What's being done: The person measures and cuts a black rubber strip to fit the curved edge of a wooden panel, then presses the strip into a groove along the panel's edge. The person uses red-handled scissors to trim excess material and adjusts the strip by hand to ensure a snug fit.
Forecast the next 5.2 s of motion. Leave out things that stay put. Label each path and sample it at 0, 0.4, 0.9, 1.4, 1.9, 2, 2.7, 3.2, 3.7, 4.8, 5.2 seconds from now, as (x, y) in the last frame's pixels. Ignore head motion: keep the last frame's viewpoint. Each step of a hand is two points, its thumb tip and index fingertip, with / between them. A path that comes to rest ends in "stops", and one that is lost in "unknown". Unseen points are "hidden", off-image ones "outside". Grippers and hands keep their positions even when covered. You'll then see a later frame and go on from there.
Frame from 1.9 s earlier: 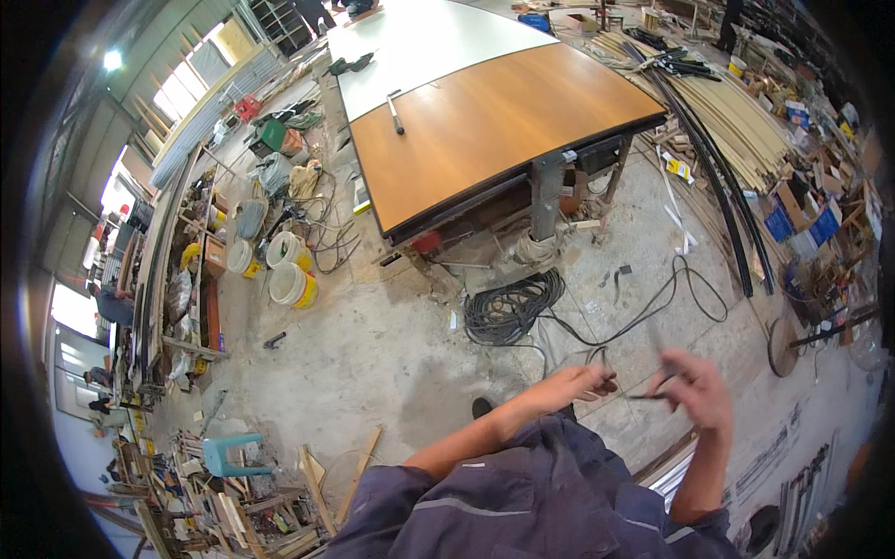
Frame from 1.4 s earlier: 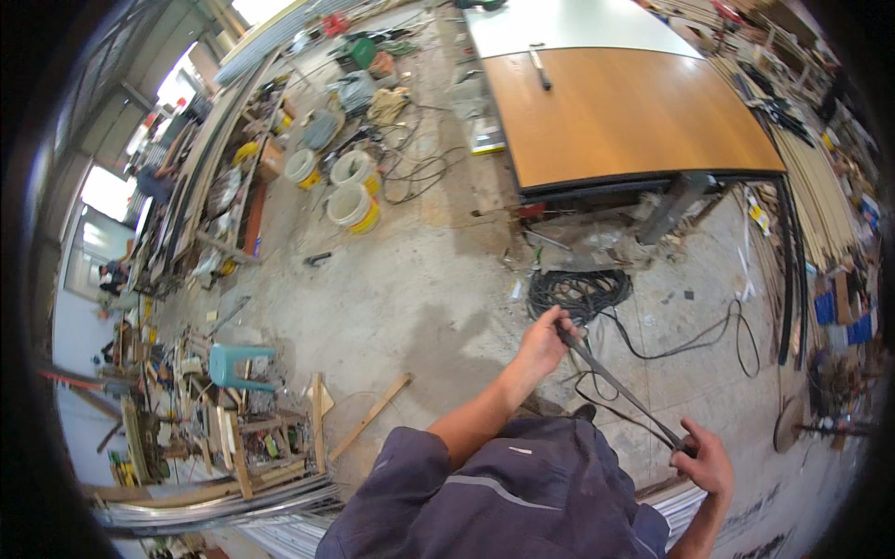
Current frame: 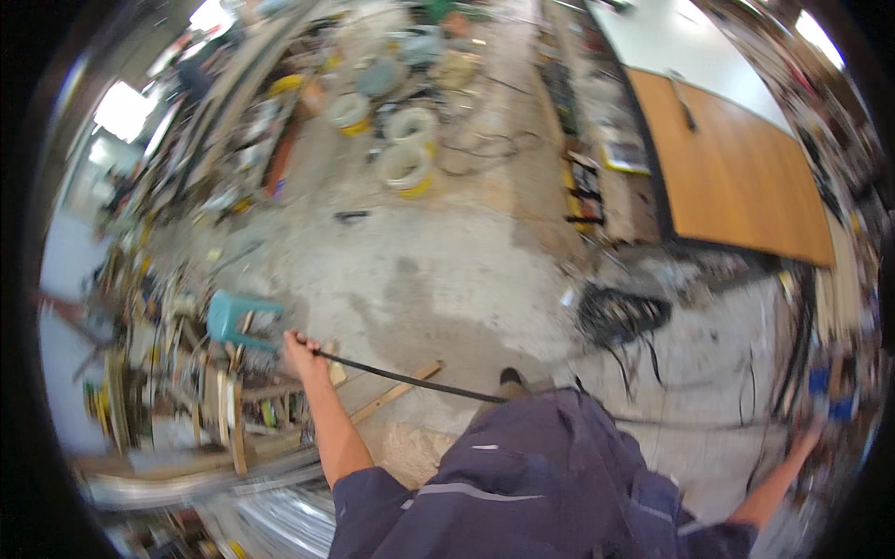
black rubber strip: (475, 395) (593, 289) (574, 127) (534, 27) (530, 2) (532, 2) outside outside outside outside (598, 38)
left hand: (284, 328)/(294, 327) (352, 288)/(361, 289) (361, 244)/(364, 248) (358, 133)/(360, 138) (378, 60)/(379, 63) (382, 50)/(382, 54) outside outside outside outside outside

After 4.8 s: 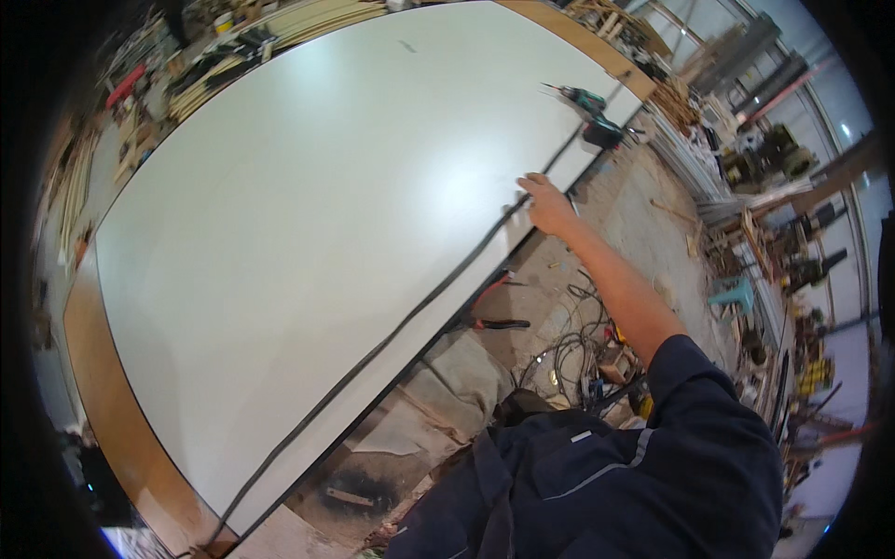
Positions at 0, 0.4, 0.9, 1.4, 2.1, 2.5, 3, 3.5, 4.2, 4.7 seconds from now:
black rubber strip: (434, 295) (408, 253) (537, 96) (537, 96) (537, 96) (537, 96) (537, 96) (537, 96) (537, 96) (590, 99)
red-handled scissors: (598, 144) (598, 144) (598, 144) (598, 144) (588, 139) (647, 150) (688, 133) (680, 110) (666, 87) (639, 74)
left hand: (166, 505)/(169, 508) (205, 519)/(201, 524) (589, 318)/(580, 314) (614, 176)/(605, 172) (584, 142)/(577, 151) (644, 156)/(642, 161) (685, 142)/(683, 146) (679, 119)/(676, 120) (643, 76)/(641, 80) (615, 67)/(608, 65)
right hand: (527, 206)/(516, 181) (572, 284)/(567, 274) (615, 397)/(612, 401) (623, 400)/(624, 406) (668, 274)/(662, 277) (673, 196)/(666, 198) (676, 145)/(671, 140) (677, 121)/(671, 120) (663, 92)/(656, 92) (636, 74)/(633, 82)

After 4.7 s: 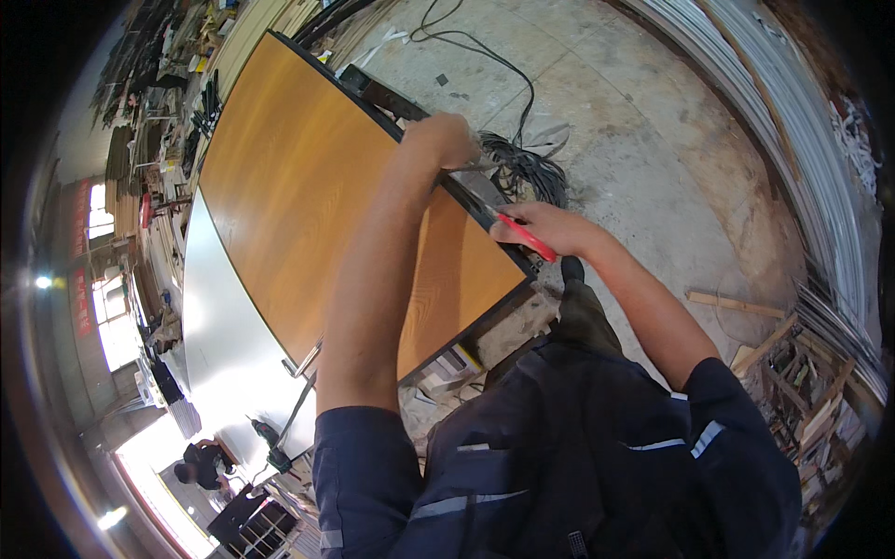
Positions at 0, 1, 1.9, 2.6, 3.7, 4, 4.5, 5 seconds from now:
black rubber strip: (301, 401) (357, 319) (310, 384) stops
black rubber strip: hidden hidden (600, 150) (593, 188) (380, 406) (438, 437) (359, 405) (312, 427)
red-handled scissors: (509, 224) (506, 226) (589, 193) (316, 473) (444, 318) (539, 238) (182, 352) (189, 386)
left hand: (469, 151)/(451, 142) (479, 149)/(479, 143) (350, 340)/(334, 338) (435, 342)/(392, 292) outside outside (313, 547)/(313, 541) (299, 538)/(302, 533)
right hand: (487, 233)/(504, 238) (494, 237)/(514, 238) (588, 192)/(586, 177) (362, 446)/(375, 359) (439, 261)/(438, 257) (519, 199)/(522, 204) (176, 334)/(169, 327) (180, 377)/(180, 372)

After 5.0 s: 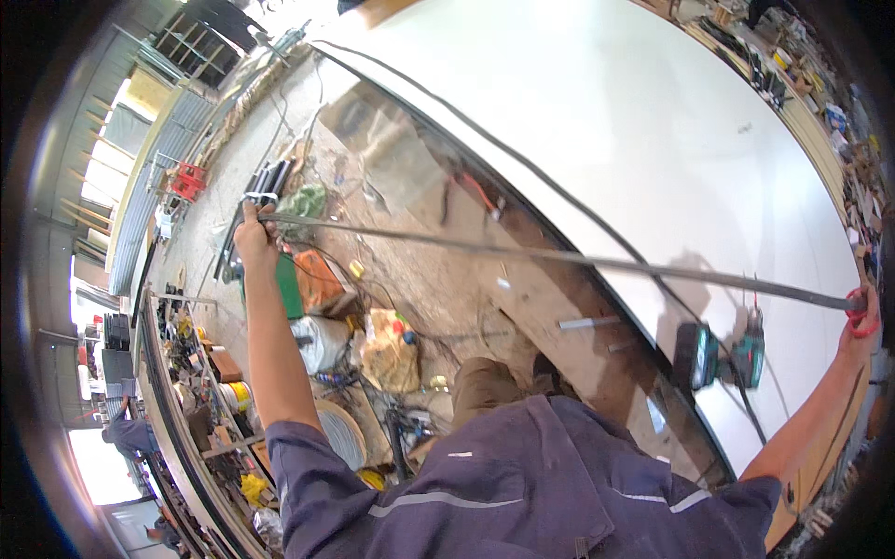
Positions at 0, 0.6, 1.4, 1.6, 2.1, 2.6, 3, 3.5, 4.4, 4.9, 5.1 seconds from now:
black rubber strip: (559, 256) (433, 90) (404, 61) (413, 61) (582, 217) (763, 328) stops
red-handled scissors: (863, 307) (763, 269) (597, 130) (575, 131) (591, 141) (529, 396) (444, 496) (463, 498) outside outside outside
left hand: (247, 201)/(266, 205) (331, 33)/(339, 41) (343, 30)/(340, 41) (347, 31)/(338, 38) (363, 36)/(358, 34) (477, 210)/(492, 209) (523, 433)/(534, 428) (595, 516)/(599, 510) outside outside (776, 549)/(775, 544)
right hand: (869, 292)/(868, 289) (759, 261)/(760, 260) (587, 130)/(596, 136) (564, 131)/(569, 136) (570, 127)/(599, 147) (518, 383)/(545, 393) (451, 488)/(453, 488) (470, 496)/(464, 494) outside outside outside

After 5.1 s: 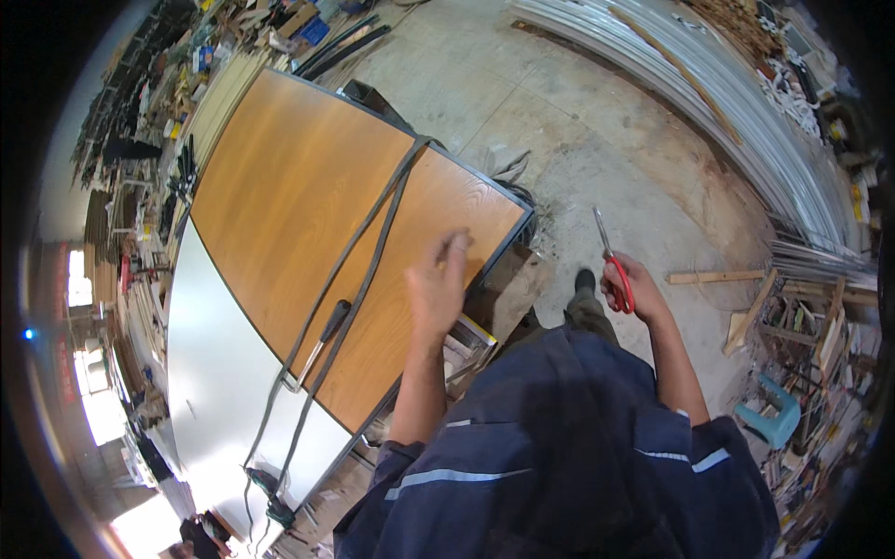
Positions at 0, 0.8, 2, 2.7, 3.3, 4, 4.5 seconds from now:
black rubber strip: (329, 361) (329, 361) (329, 361) (347, 400) (356, 387) (369, 381) (343, 387)
black rubber strip: (301, 340) (337, 224) (329, 214) (269, 298) (269, 298) hidden hidden
red-handled scissors: (613, 261) (470, 164) (544, 192) (657, 202) (615, 152) (421, 138) (339, 178)
left hand: (461, 242)/(462, 235) (417, 166)/(406, 163) (466, 131)/(459, 133) (395, 216)/(384, 214) (403, 224)/(400, 231) (438, 234)/(437, 241) (455, 245)/(447, 248)
right hand: (603, 266)/(604, 274) (454, 154)/(473, 178) (539, 201)/(548, 204) (645, 201)/(656, 211) (603, 156)/(616, 162) (433, 152)/(417, 135) (341, 177)/(326, 166)

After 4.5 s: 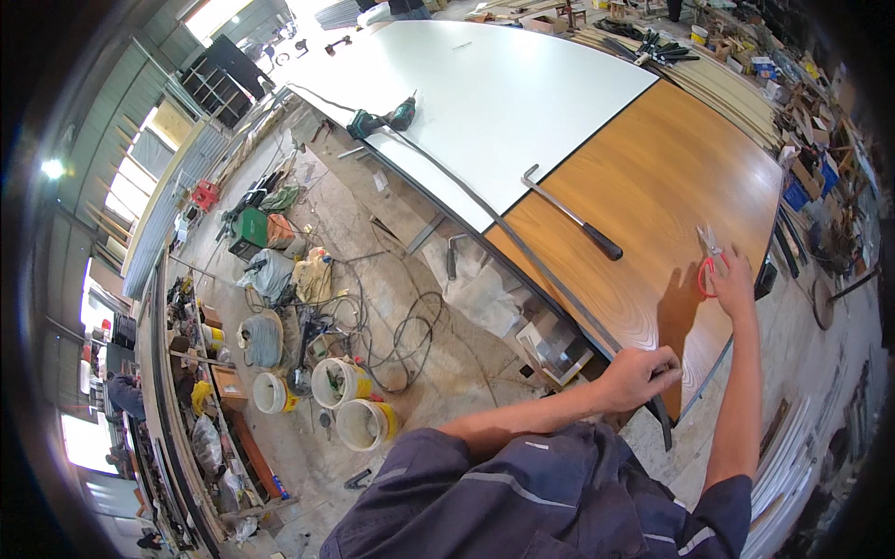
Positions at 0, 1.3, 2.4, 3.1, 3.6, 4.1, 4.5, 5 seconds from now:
black rubber strip: (496, 219) (575, 286) (667, 437) (731, 425) (710, 481) (654, 501) (628, 504) (636, 541)
left hand: (675, 375)/(672, 367) (460, 197)/(476, 198) (502, 228)/(516, 239) (695, 444)/(691, 446) (679, 477)/(678, 462) (642, 487)/(642, 490) (620, 492)/(622, 495) (620, 528)/(620, 524)
right hand: (713, 266)/(721, 252) (757, 548)/(761, 545) outside (704, 437)/(690, 431) (688, 490)/(679, 483) (643, 504)/(637, 512) (635, 506)/(631, 504) (635, 529)/(623, 523)

